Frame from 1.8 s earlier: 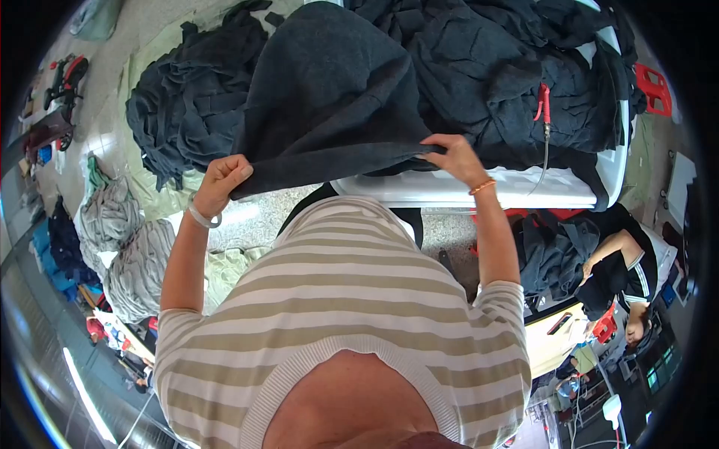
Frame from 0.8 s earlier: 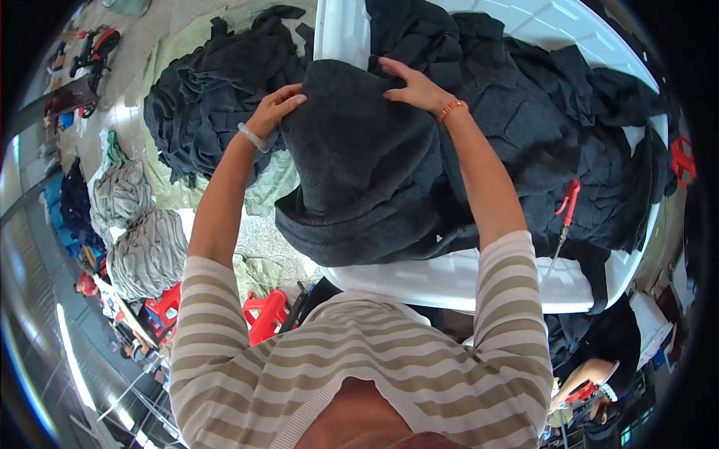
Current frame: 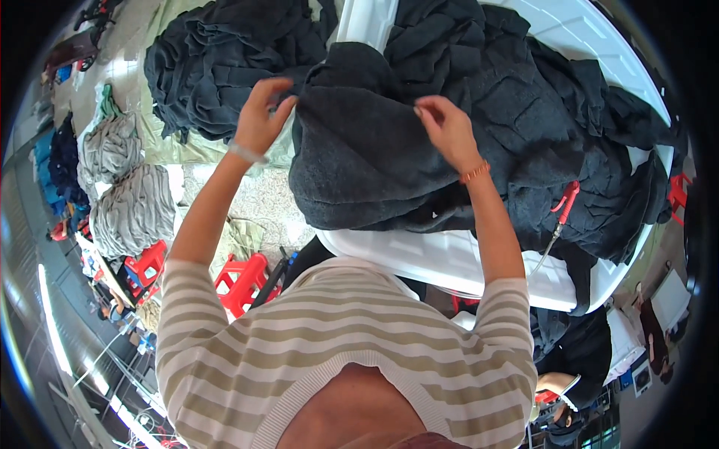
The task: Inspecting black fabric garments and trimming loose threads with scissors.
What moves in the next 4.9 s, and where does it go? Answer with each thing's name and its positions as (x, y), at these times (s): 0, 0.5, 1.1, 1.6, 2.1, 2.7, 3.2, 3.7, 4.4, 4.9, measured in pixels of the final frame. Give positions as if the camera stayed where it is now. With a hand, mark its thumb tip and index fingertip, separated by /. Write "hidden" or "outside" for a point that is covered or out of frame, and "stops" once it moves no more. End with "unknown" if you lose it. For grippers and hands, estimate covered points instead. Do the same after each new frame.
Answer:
black buttoned garment: (365, 146) (353, 147) (383, 134) (367, 135) (366, 132) (348, 156) (368, 142) (374, 122) (338, 134) (355, 140)
left hand: (292, 102)/(290, 88) (305, 76)/(307, 62) (216, 92)/(233, 73) (313, 198)/(312, 170) (335, 198)/(342, 174) (293, 185)/(289, 170) (272, 136)/(277, 131) (309, 146)/(309, 138) (340, 125)/(338, 103) (363, 88)/(360, 85)
right hand: (417, 114)/(417, 110) (341, 98)/(345, 73) (560, 100)/(555, 76) (373, 200)/(383, 172) (361, 186)/(371, 176) (424, 178)/(432, 163) (493, 154)/(498, 142) (323, 157)/(314, 130) (357, 143)/(355, 134) (355, 112)/(355, 102)

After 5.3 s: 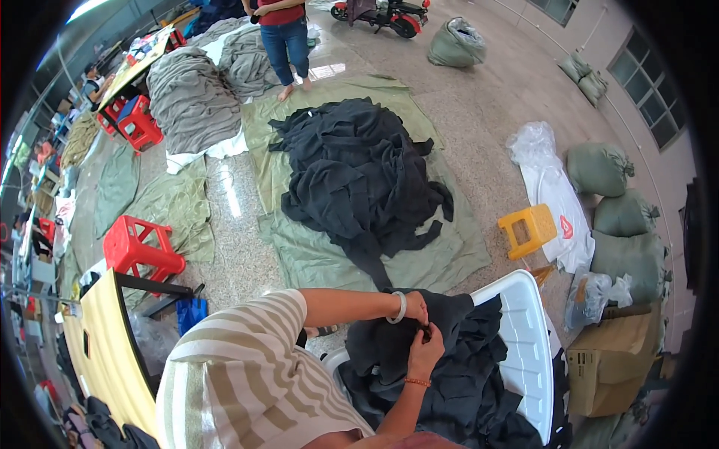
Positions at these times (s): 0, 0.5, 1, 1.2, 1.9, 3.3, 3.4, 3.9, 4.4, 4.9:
black buttoned garment: (395, 339) (396, 340) (397, 337) (395, 340) (405, 326) (414, 323) (415, 321) (405, 343) (401, 354) (393, 345)
left hand: (424, 323)/(423, 321) (417, 322)/(424, 322) (419, 319)/(424, 318) (416, 317)/(422, 317) (432, 351)/(433, 348) (420, 359)/(424, 356) (421, 355)/(424, 355) (380, 319)/(384, 320) (412, 345)/(417, 338) (413, 354)/(416, 351)
right hand: (421, 330)/(431, 323) (421, 329)/(428, 324) (426, 328)/(429, 323) (422, 331)/(426, 329) (418, 364)/(420, 363) (426, 366)/(431, 357) (426, 365)/(430, 357) (383, 376)/(387, 375) (390, 380)/(393, 376) (401, 366)/(405, 365)

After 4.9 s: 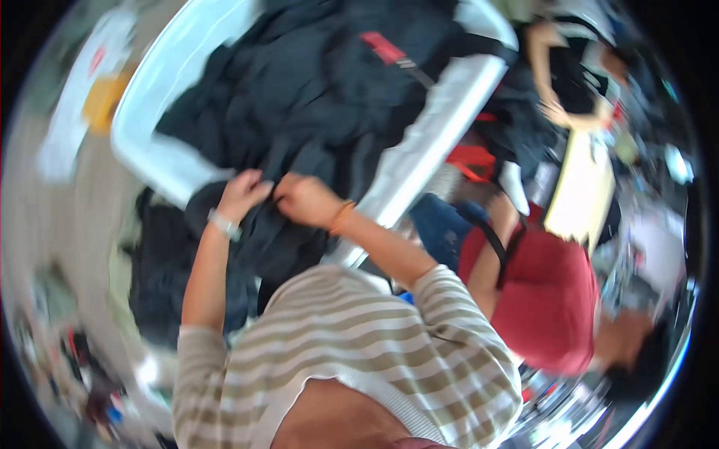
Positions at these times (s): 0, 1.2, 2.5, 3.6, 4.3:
black buttoned garment: (270, 224) (256, 227) (257, 222) (271, 214) (275, 211)
left hand: (266, 189)/(263, 182) (260, 181)/(259, 177) (256, 200)/(258, 190) (286, 153)/(284, 148) (295, 170)/(294, 163)
right hand: (284, 201)/(280, 196) (271, 204)/(271, 194) (281, 213)/(269, 202) (321, 194)/(315, 186) (312, 186)/(312, 182)

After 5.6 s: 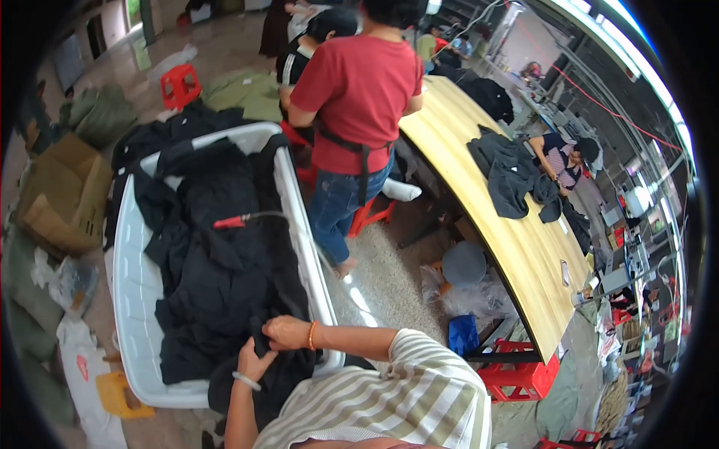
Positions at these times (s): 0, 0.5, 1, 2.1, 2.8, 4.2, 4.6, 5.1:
black buttoned garment: (275, 368) (246, 376) (253, 374) (275, 376) (275, 380) (250, 379) stops
left hand: (270, 349)/(265, 339) (259, 343)/(253, 339) (267, 337)/(266, 336) (265, 341)/(264, 341) (267, 347)/(267, 344) (286, 352)/(279, 352) (276, 348)/(274, 346) (271, 347)/(271, 347)
right hand: (273, 343)/(273, 334) (283, 359)/(277, 359) (284, 339)/(276, 337) (276, 341)/(268, 333) (277, 347)/(271, 339) (292, 347)/(285, 339) (285, 344)/(275, 334) (284, 346)/(275, 340)

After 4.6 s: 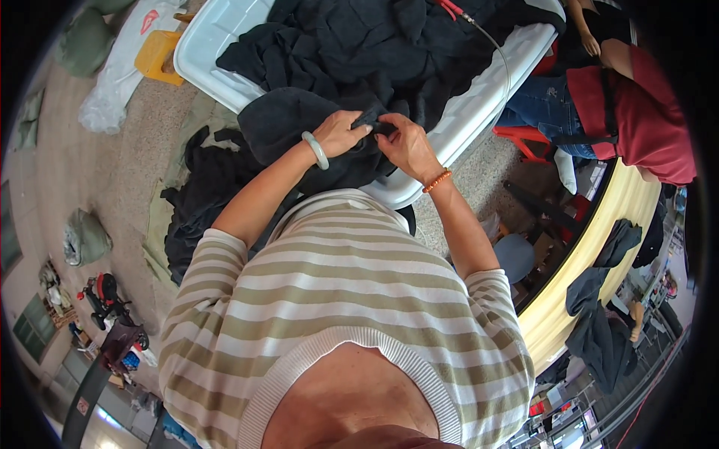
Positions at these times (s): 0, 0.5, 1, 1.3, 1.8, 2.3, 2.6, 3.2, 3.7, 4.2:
black buttoned garment: (309, 129) (309, 130) (310, 131) (312, 131) (308, 141) (236, 233) (235, 226) hidden hidden hidden
red-handled air gun with hose: (452, 8) (452, 8) (452, 8) (452, 8) (452, 8) (452, 8) (452, 8) (453, 14) (459, 25) (390, 123)
black buttoned garment: hidden hidden hidden hidden hidden (372, 131) (372, 131) (372, 131) (381, 133) (360, 168)
left hand: (367, 129)/(365, 124) (365, 123)/(362, 122) (366, 123)/(359, 126) (365, 127)/(362, 116) (269, 160)/(269, 145) (185, 297)/(178, 289) (220, 217)/(212, 206) (373, 133)/(378, 109) (357, 136)/(363, 124) (339, 225)/(352, 212)
right hand: (380, 136)/(383, 119) (378, 136)/(376, 122) (379, 134)/(378, 124) (381, 134)/(379, 131) (366, 105)/(359, 103) (385, 130)/(386, 125) (406, 116)/(409, 108) (454, 30)/(465, 22) (456, 52)/(462, 62) (399, 161)/(395, 156)

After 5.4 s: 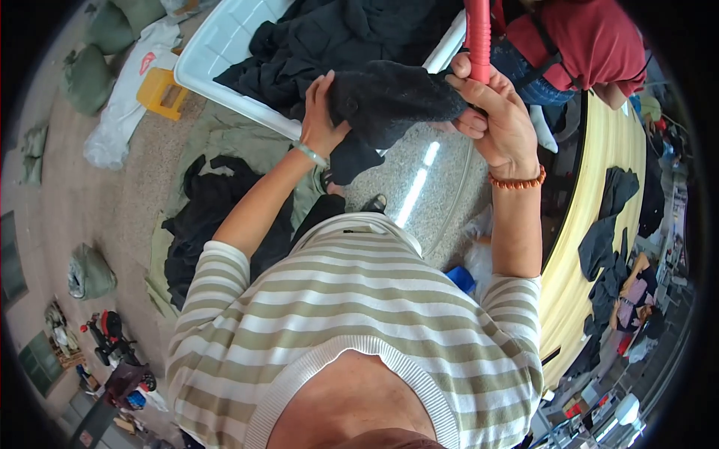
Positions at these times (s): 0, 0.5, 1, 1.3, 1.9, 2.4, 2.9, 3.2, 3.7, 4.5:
red-handled air gun with hose: (479, 34) (635, 149) (443, 193) (449, 212) (448, 227) (457, 246) (467, 236) (451, 237) (460, 246) (454, 243)
black buttoned garment: (382, 99) (427, 88) (349, 138) (352, 143) (352, 143) (360, 143) (370, 133) (372, 135) (360, 130) (370, 124)
left hand: (349, 114)/(339, 82) (326, 44)/(322, 12) (334, 194)/(329, 178) (329, 201)/(303, 184) (387, 197)/(374, 183) (408, 177)/(408, 176) (411, 108)/(409, 100) (387, 177)/(408, 151) (366, 204)/(372, 174) (392, 122)/(409, 125)
right hand: (459, 82)/(460, 72) (579, 189)/(583, 173) (436, 216)/(440, 218) (441, 228)/(442, 225) (450, 232)/(454, 227) (449, 256)/(456, 247) (461, 245)/(465, 234) (446, 245)/(452, 235) (453, 253)/(458, 244) (449, 255)/(456, 242)

